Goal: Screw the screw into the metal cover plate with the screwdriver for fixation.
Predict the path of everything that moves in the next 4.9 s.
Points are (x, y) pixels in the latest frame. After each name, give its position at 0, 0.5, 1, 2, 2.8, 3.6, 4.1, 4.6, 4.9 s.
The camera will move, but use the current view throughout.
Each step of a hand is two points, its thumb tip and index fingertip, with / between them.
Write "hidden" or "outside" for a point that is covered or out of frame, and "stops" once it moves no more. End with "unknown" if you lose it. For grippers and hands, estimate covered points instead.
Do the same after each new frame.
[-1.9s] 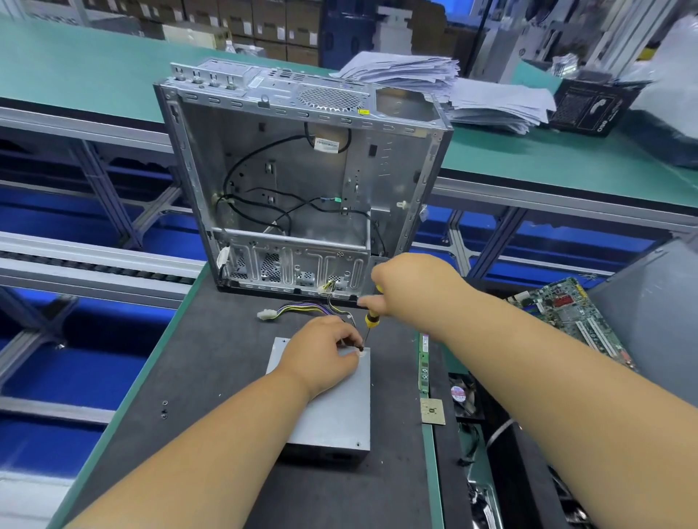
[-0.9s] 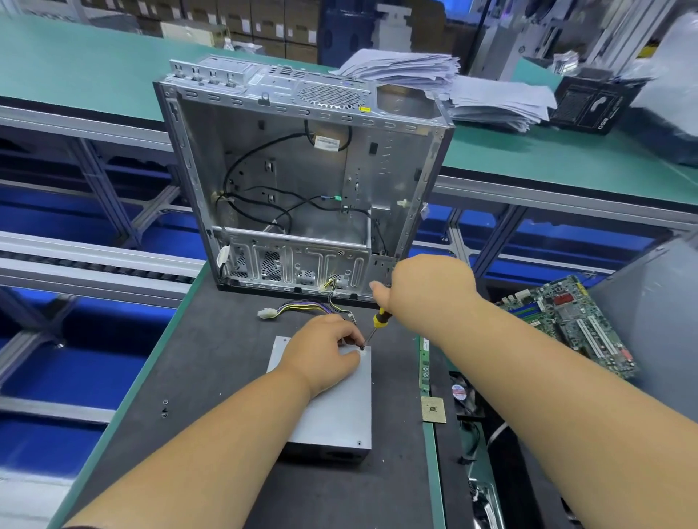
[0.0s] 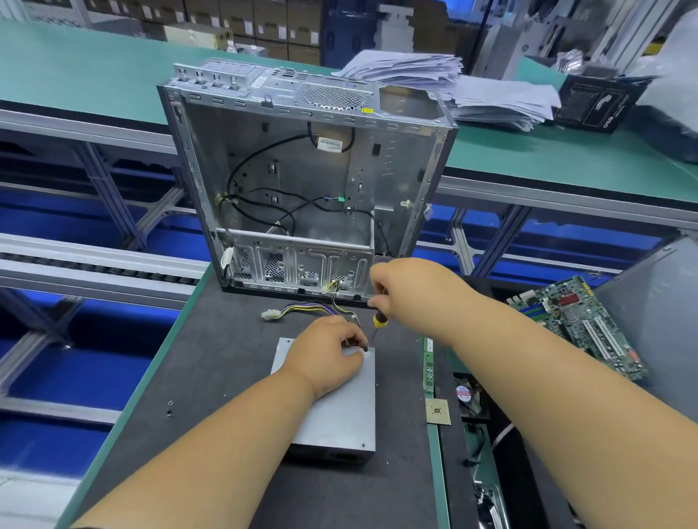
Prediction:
right hand: (370, 293)/(383, 289) (372, 298)/(361, 277) (372, 300)/(368, 278) (382, 290)/(382, 289) (370, 279)/(382, 286) (373, 287)/(386, 282) (375, 287)/(372, 283) (369, 284)/(362, 272) (376, 290)/(377, 280)

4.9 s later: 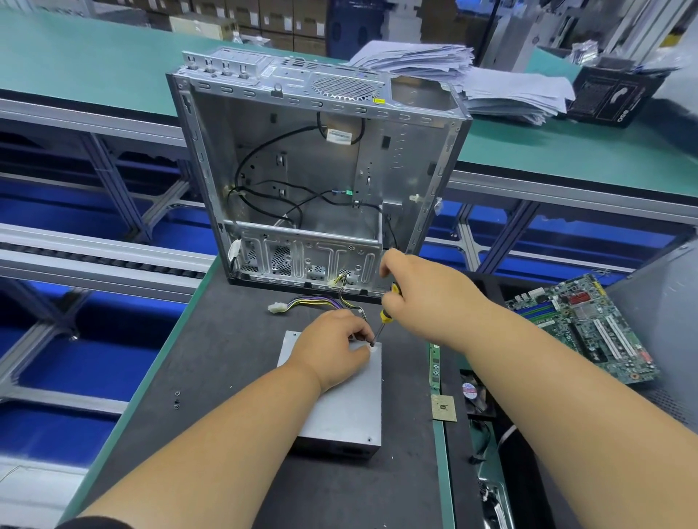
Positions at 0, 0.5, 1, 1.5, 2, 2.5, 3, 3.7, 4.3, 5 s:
yellow and black screwdriver: (386, 315) (382, 315) (385, 313) (385, 312) (382, 312) (372, 296) (237, 310) (251, 316) (295, 289) (307, 295)
small black screw: (177, 404) (177, 404) (177, 404) (177, 404) (177, 404) (177, 404) (177, 404) (212, 355) (244, 309) (259, 312)
left hand: (365, 347)/(372, 341) (364, 348)/(373, 342) (364, 348)/(373, 342) (364, 348)/(374, 342) (365, 348)/(372, 340) (299, 322)/(311, 307) (155, 376)/(171, 367) (173, 383)/(169, 391) (237, 315)/(242, 310) (253, 311)/(260, 308)
right hand: (385, 285)/(386, 275) (382, 287)/(386, 285) (381, 282)/(399, 286) (377, 282)/(401, 279) (388, 293)/(394, 288) (379, 273)/(386, 276) (256, 298)/(251, 291) (268, 301)/(260, 296) (319, 271)/(314, 270) (336, 291)/(325, 284)

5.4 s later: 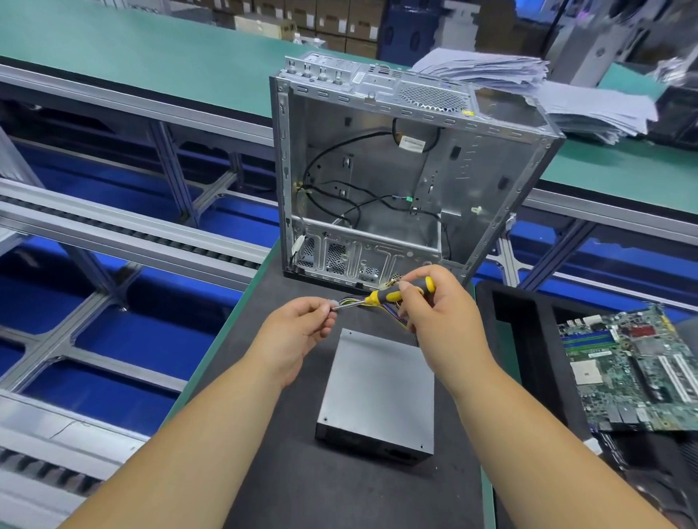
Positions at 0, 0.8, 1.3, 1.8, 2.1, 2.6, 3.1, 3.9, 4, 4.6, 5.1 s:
yellow and black screwdriver: (382, 297) (375, 294) (362, 296) (362, 295) (364, 295) (361, 296) stops
small black screw: (333, 307) (349, 329) stops
left hand: (326, 308)/(335, 307) (351, 343)/(353, 328) (355, 339)/(352, 330) stops
right hand: (405, 283)/(401, 284) (379, 274)/(380, 275) (368, 285)/(357, 281) (354, 273)/(384, 274) (360, 253)/(385, 272) (353, 282)/(359, 274) (362, 269)/(349, 262) (355, 261)/(376, 283) (357, 262)/(374, 280) (363, 257)/(380, 272) (363, 266)/(371, 266)

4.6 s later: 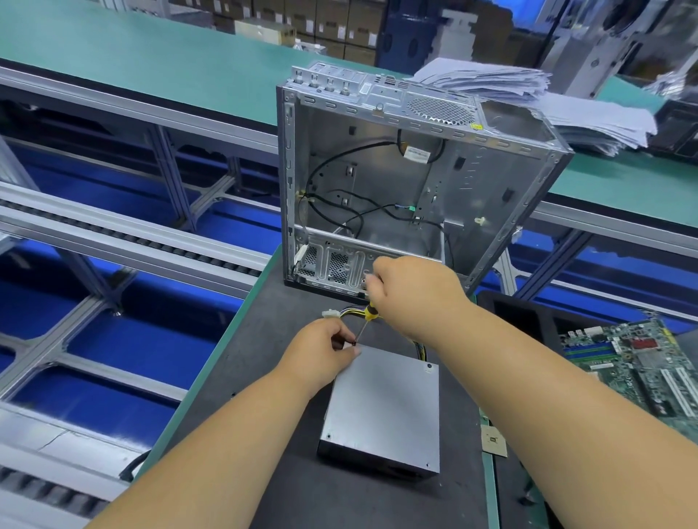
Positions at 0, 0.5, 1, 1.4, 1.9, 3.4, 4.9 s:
right hand: (369, 270)/(386, 285) (369, 279)/(377, 279) (357, 274)/(386, 290) (354, 281)/(376, 284) (355, 277)/(380, 284) (358, 280)/(378, 287) (353, 283)/(368, 285)

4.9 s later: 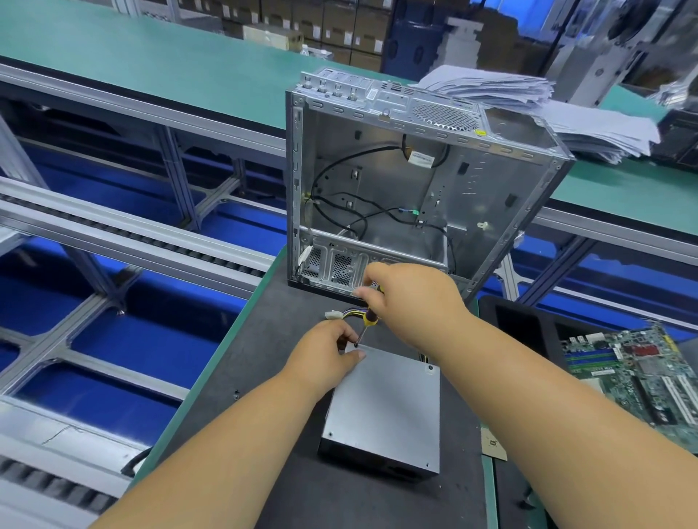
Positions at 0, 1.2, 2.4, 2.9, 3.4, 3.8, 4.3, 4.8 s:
yellow and black screwdriver: (371, 316) (366, 314) (368, 314) (385, 314) (359, 309) (368, 318) (368, 319) (389, 309)
left hand: (363, 350)/(357, 341) (363, 350)/(356, 342) (364, 351)/(356, 343) (265, 340)/(271, 330) (245, 387)/(235, 388) (238, 385)/(234, 392) (247, 372)/(244, 381) (301, 337)/(305, 334)
right hand: (356, 284)/(372, 286) (363, 286)/(359, 254) (364, 285)/(375, 288) (393, 286)/(394, 293) (386, 302)/(376, 300) (395, 306)/(385, 304) (395, 307)/(385, 306) (416, 297)/(413, 300)

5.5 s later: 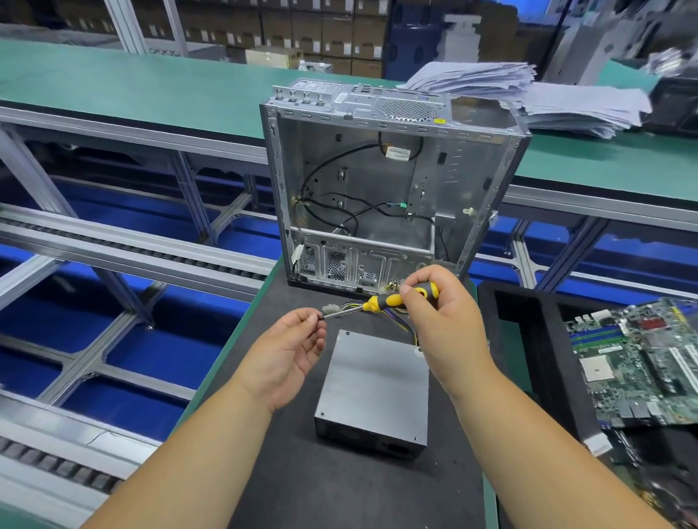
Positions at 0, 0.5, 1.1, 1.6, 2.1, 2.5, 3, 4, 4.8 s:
yellow and black screwdriver: (380, 302) (449, 337) (480, 360) (448, 358) (425, 383) (467, 394) (448, 414) (437, 413) (430, 414)
small black screw: (322, 317) (378, 344) (405, 356) (379, 347) (368, 371) (404, 399) (412, 443) stops
left hand: (317, 316)/(321, 314) (370, 342)/(375, 342) (397, 355)/(402, 353) (376, 348)/(377, 343) (366, 369)/(367, 369) (405, 395)/(413, 381) (414, 451)/(419, 435) (417, 444)/(417, 436) (415, 444)/(415, 435)
right hand: (403, 287)/(402, 293) (476, 323)/(478, 331) (509, 352)/(510, 356) (487, 359)/(481, 357) (465, 398)/(455, 384) (498, 377)/(498, 386) (455, 394)/(463, 397) (438, 364)/(465, 396) (420, 377)/(422, 362)

